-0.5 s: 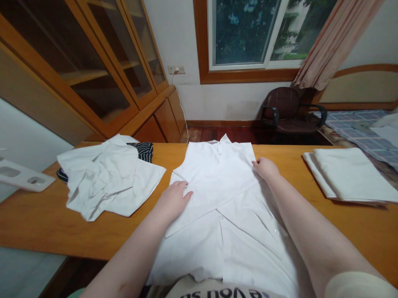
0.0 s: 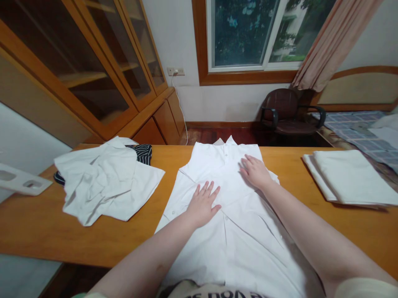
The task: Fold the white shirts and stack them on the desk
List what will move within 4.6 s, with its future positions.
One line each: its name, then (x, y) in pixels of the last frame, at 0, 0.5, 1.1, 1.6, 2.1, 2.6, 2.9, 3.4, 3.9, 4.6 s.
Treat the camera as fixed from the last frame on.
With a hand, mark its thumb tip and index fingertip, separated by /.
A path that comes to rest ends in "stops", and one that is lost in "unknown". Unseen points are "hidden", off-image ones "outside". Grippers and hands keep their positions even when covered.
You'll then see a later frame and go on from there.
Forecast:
right hand: (243, 169)/(244, 160) (252, 156)/(254, 150) (265, 174)/(267, 174) (261, 178)/(265, 181) (260, 176)/(262, 179) (263, 174)/(265, 183) (265, 174)/(266, 183) (266, 174)/(268, 182) (243, 188)/(244, 172) unknown

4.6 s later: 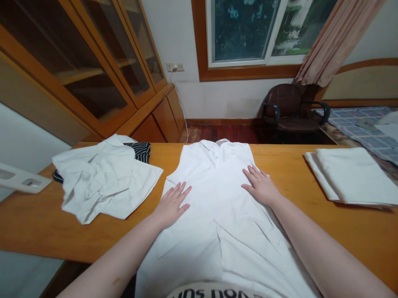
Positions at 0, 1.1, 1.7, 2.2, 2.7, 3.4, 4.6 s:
white collared shirt: (216, 212) (218, 206) (220, 204) (221, 220) (221, 222) (220, 224) (222, 219)
left hand: (187, 204)/(191, 188) (192, 144)/(190, 144) (184, 145)/(183, 139) (178, 188)/(183, 183) (189, 184)/(193, 178) (177, 177)/(179, 175) (184, 171)/(182, 169)

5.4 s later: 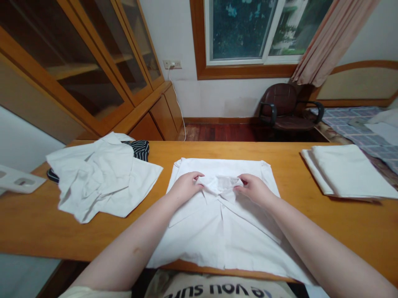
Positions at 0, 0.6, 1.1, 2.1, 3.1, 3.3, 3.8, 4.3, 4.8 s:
white collared shirt: (223, 215) (223, 215) (222, 216) (223, 213) (222, 213) (222, 213) (223, 213) (222, 202) (221, 184)
left hand: (201, 185)/(203, 177) (182, 189)/(181, 180) (187, 170)/(187, 171) (190, 168)/(187, 155) (208, 179)/(201, 165) (220, 176)/(218, 163) (197, 167)/(192, 156) (196, 160)/(192, 151) (196, 150)/(190, 141)
right hand: (238, 186)/(237, 185) (267, 187)/(266, 183) (260, 173)/(262, 177) (256, 165)/(262, 163) (236, 183)/(241, 169) (223, 175)/(226, 162) (243, 170)/(248, 159) (244, 162)/(248, 152) (242, 152)/(246, 145)

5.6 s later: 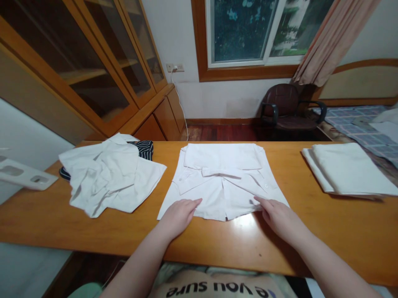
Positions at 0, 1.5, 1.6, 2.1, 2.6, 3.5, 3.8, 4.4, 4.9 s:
white collared shirt: (223, 182) (223, 182) (223, 184) (223, 188) (225, 190) stops
left hand: (192, 209)/(201, 201) (202, 218)/(210, 214) (198, 223)/(207, 220) (204, 227)/(210, 217) (223, 230)/(226, 207) (225, 230)/(234, 216) (232, 243)/(238, 218) (198, 221)/(206, 210) (192, 151)/(188, 146)
right hand: (267, 210)/(255, 199) (266, 215)/(255, 213) (274, 220)/(260, 216) (278, 232)/(272, 226) (241, 218)/(236, 216) (246, 214)/(238, 204) (241, 217)/(234, 199) (275, 208)/(269, 197) (261, 155)/(263, 151)

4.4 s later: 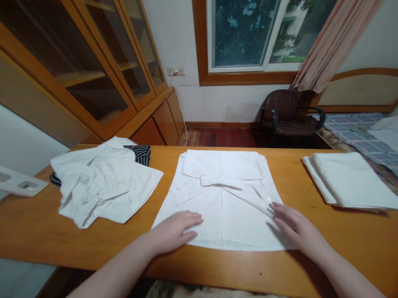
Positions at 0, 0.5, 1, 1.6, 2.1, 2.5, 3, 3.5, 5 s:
white collared shirt: (223, 199) (223, 200) (222, 200) (224, 190) (225, 203) (226, 207) (225, 206) (225, 204) (224, 202)
left hand: (195, 234)/(204, 221) (190, 157)/(186, 151) (191, 154)/(189, 152) (171, 162)/(171, 156) (165, 216)/(170, 217) (160, 220)/(171, 214) (164, 220)/(162, 222) (175, 212)/(173, 208) unknown
right hand: (276, 220)/(270, 208) (261, 162)/(263, 158) (254, 158)/(257, 156) (278, 165)/(281, 163) (292, 218)/(285, 214) (292, 223)/(288, 212) (280, 229)/(287, 222) (273, 215)/(271, 207) (270, 179)/(277, 179)

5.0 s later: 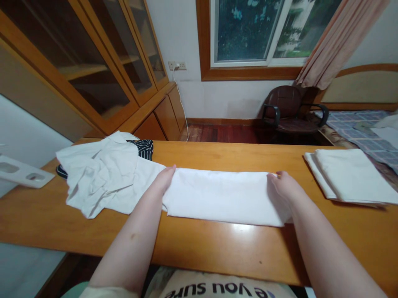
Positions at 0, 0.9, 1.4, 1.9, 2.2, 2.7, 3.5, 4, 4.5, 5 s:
right hand: (271, 175)/(278, 175) (256, 170)/(261, 160) (218, 182)/(220, 170) (238, 179)/(242, 169) (244, 180)/(249, 169) (261, 178)/(266, 170) (241, 198)/(242, 184) (260, 197)/(266, 183) (226, 189)/(224, 175) (237, 180)/(241, 169)

